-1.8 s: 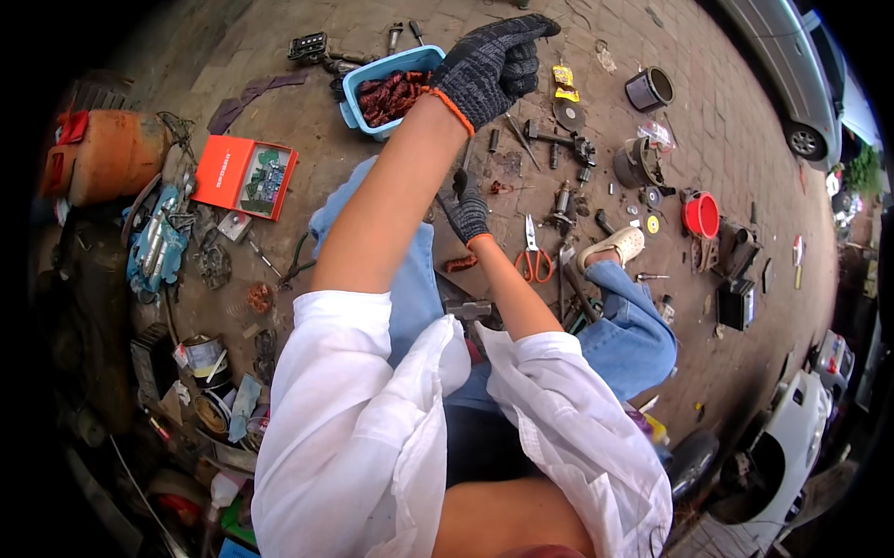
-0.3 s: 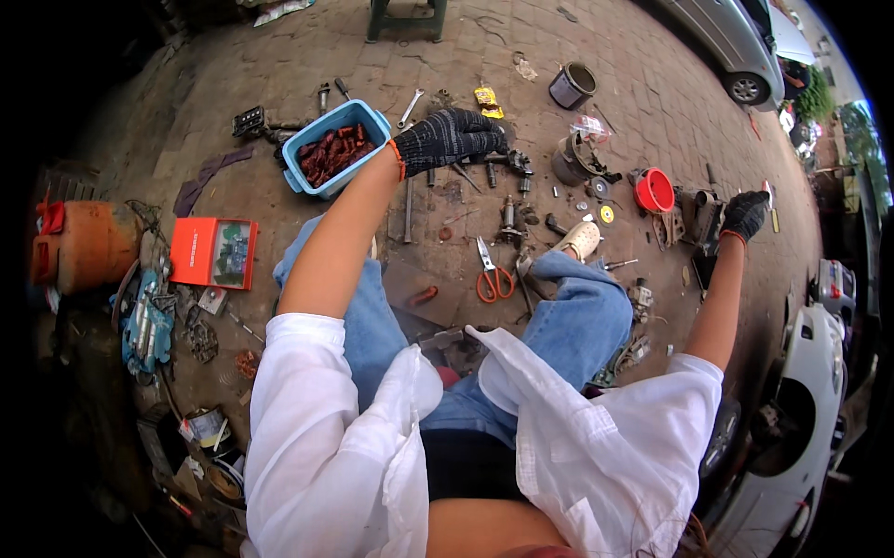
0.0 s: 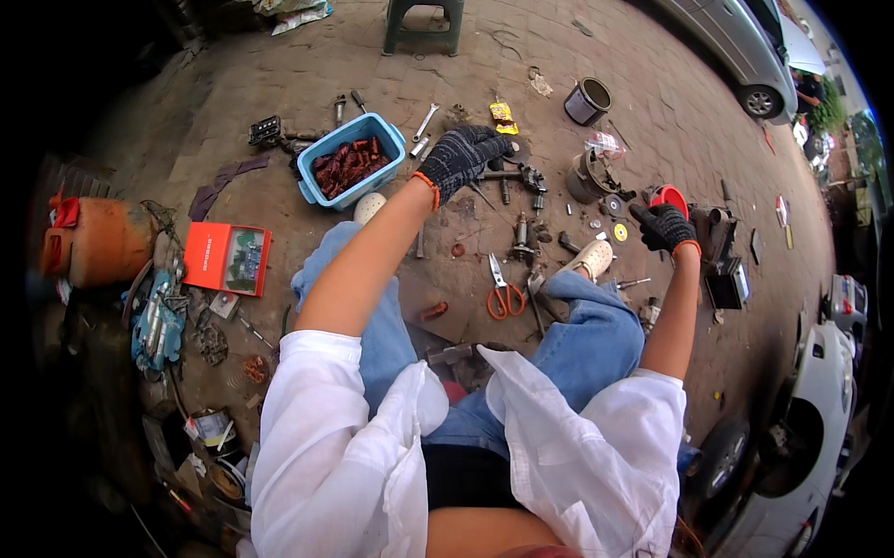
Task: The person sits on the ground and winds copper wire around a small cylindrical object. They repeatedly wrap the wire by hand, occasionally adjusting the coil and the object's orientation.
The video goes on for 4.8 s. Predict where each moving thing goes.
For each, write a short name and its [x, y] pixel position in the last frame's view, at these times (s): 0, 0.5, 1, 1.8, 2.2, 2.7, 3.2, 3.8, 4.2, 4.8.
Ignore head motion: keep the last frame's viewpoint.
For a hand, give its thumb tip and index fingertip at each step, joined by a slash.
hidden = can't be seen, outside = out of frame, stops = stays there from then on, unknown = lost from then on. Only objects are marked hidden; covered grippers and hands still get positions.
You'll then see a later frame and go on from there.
left hand: [508, 147]/[510, 151] [511, 182]/[521, 149] [527, 175]/[529, 198] [495, 199]/[485, 215] [518, 190]/[524, 160] [550, 198]/[555, 175] [547, 195]/[551, 180] [540, 191]/[547, 177] [532, 191]/[537, 177] [533, 208]/[543, 196]
right hand: [632, 208]/[641, 222] [555, 192]/[555, 183] [559, 204]/[558, 192] [622, 183]/[614, 180] [593, 182]/[588, 177] [574, 185]/[568, 182] [558, 192]/[562, 183] [565, 190]/[554, 193] [553, 197]/[576, 173] [558, 200]/[552, 205]

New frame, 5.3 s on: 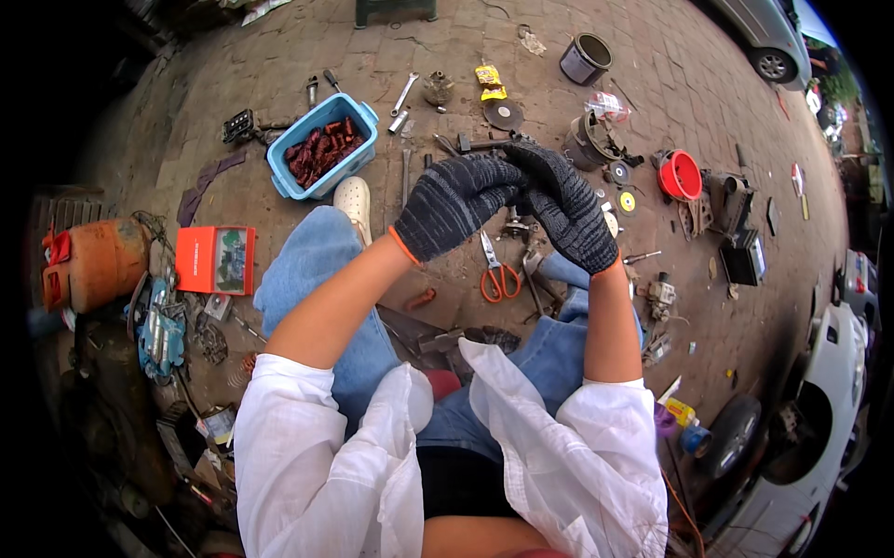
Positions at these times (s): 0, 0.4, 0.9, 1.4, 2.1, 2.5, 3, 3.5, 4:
left hand: [506, 192]/[517, 175] [491, 179]/[496, 165] [489, 181]/[493, 167] [487, 172]/[489, 160] [497, 185]/[502, 177] [481, 174]/[497, 171] [469, 166]/[474, 154] [477, 178]/[480, 162] [483, 171]/[497, 151]
right hand: [529, 191]/[519, 148] [515, 187]/[523, 161] [517, 182]/[521, 171] [526, 175]/[516, 176] [536, 163]/[529, 157] [595, 144]/[600, 137] [584, 153]/[592, 131] [546, 185]/[551, 156] [550, 158]/[538, 160]

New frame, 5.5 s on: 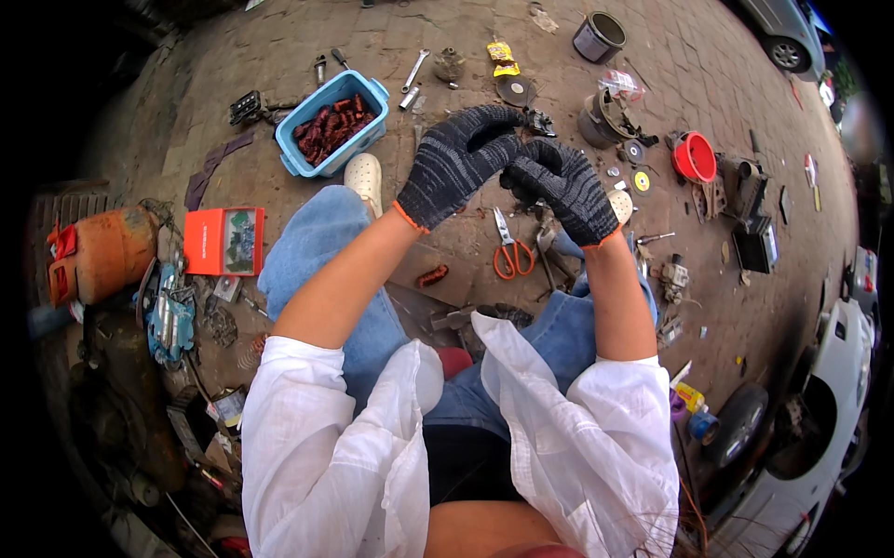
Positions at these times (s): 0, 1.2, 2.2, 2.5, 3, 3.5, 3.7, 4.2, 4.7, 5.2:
small coil of thin copper wire: hidden [530, 133] hidden hidden [526, 143] [520, 146] [527, 141] [521, 146] stops
left hand: [513, 141]/[516, 123] [510, 124]/[520, 129] [528, 171]/[536, 164] [516, 155]/[522, 150] [511, 153]/[514, 138] [503, 150]/[507, 137] [504, 151]/[509, 136] [508, 152]/[510, 135] [508, 160]/[512, 143] [506, 165]/[509, 150]
right hand: [516, 165]/[507, 165] [557, 137]/[551, 139] [650, 115]/[649, 116] [639, 119]/[646, 110] [548, 151]/[548, 137] [540, 157]/[539, 144] [546, 150]/[548, 138] [533, 158]/[534, 137] [530, 164]/[533, 144] [529, 167]/[531, 149]

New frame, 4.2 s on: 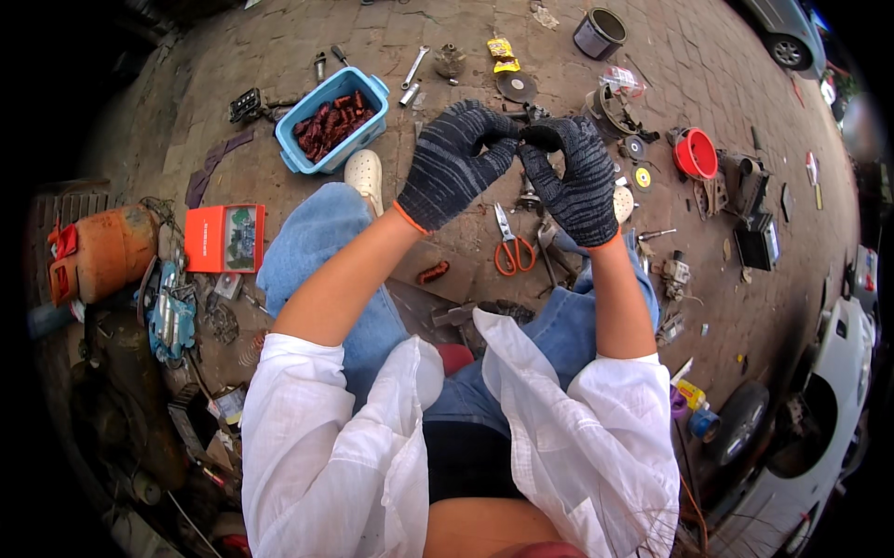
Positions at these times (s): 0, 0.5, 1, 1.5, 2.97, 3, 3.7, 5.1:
left hand: [507, 147]/[509, 130] [507, 155]/[510, 138] [504, 160]/[508, 145] [511, 152]/[515, 146] [503, 136]/[504, 126] [503, 137]/[505, 126] [508, 146]/[510, 132] [508, 154]/[509, 151]
right hand: [532, 153]/[533, 132] [529, 159]/[532, 139] [528, 162]/[530, 144] [538, 155]/[538, 138] [534, 150]/[538, 136] [535, 150]/[538, 136] [537, 143]/[546, 120] [521, 164]/[523, 147]

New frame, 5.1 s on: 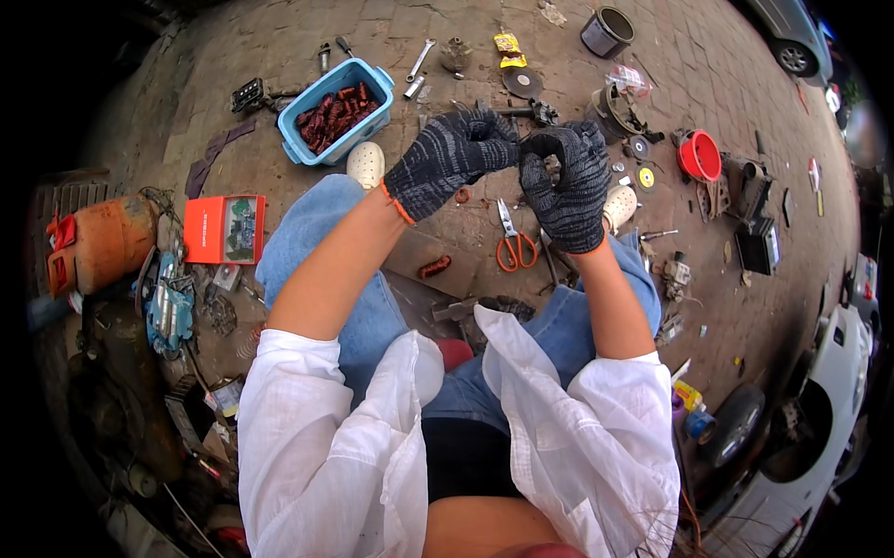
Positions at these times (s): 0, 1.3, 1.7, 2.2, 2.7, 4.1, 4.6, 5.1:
left hand: [518, 150]/[518, 147] [510, 136]/[510, 128] [516, 142]/[517, 135] [523, 144]/[524, 136] [517, 137]/[522, 134] [518, 144]/[518, 123] [517, 151]/[515, 134] [511, 153]/[516, 133]
right hand: [530, 161]/[532, 143] [540, 157]/[542, 138] [530, 157]/[529, 134] [538, 147]/[534, 147] [532, 146]/[529, 150] [532, 144]/[530, 138] [519, 163]/[534, 150] [528, 168]/[522, 161]

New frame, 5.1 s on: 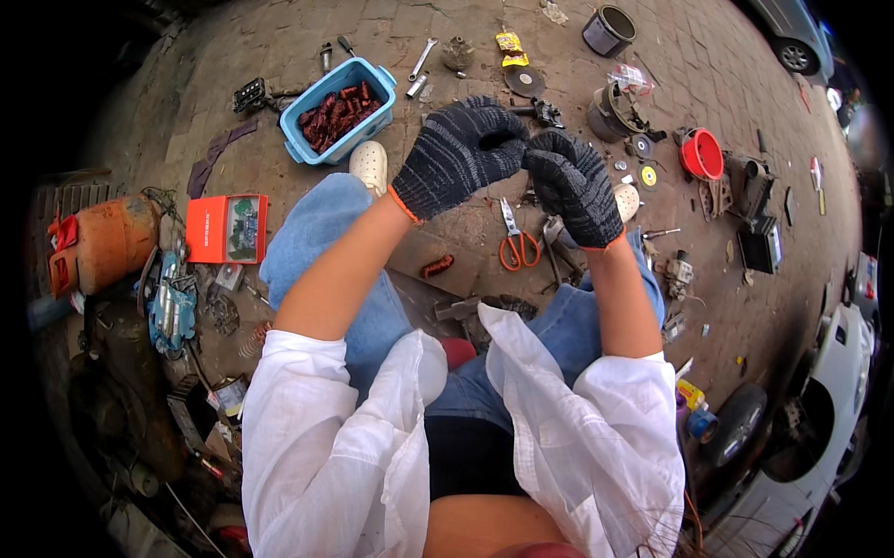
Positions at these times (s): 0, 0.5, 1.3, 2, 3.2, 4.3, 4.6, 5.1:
left hand: [517, 152]/[522, 132] [508, 120]/[511, 103] [520, 142]/[518, 133] [503, 162]/[530, 143] [522, 158]/[530, 136] [489, 154]/[519, 131] [509, 157]/[528, 131] [462, 136]/[480, 133]
right hand: [534, 168]/[528, 160] [541, 177]/[530, 175] [541, 157]/[535, 140] [546, 147]/[543, 135] [538, 154]/[550, 139] [530, 147]/[532, 137] [556, 137]/[560, 127] [643, 116]/[645, 107]

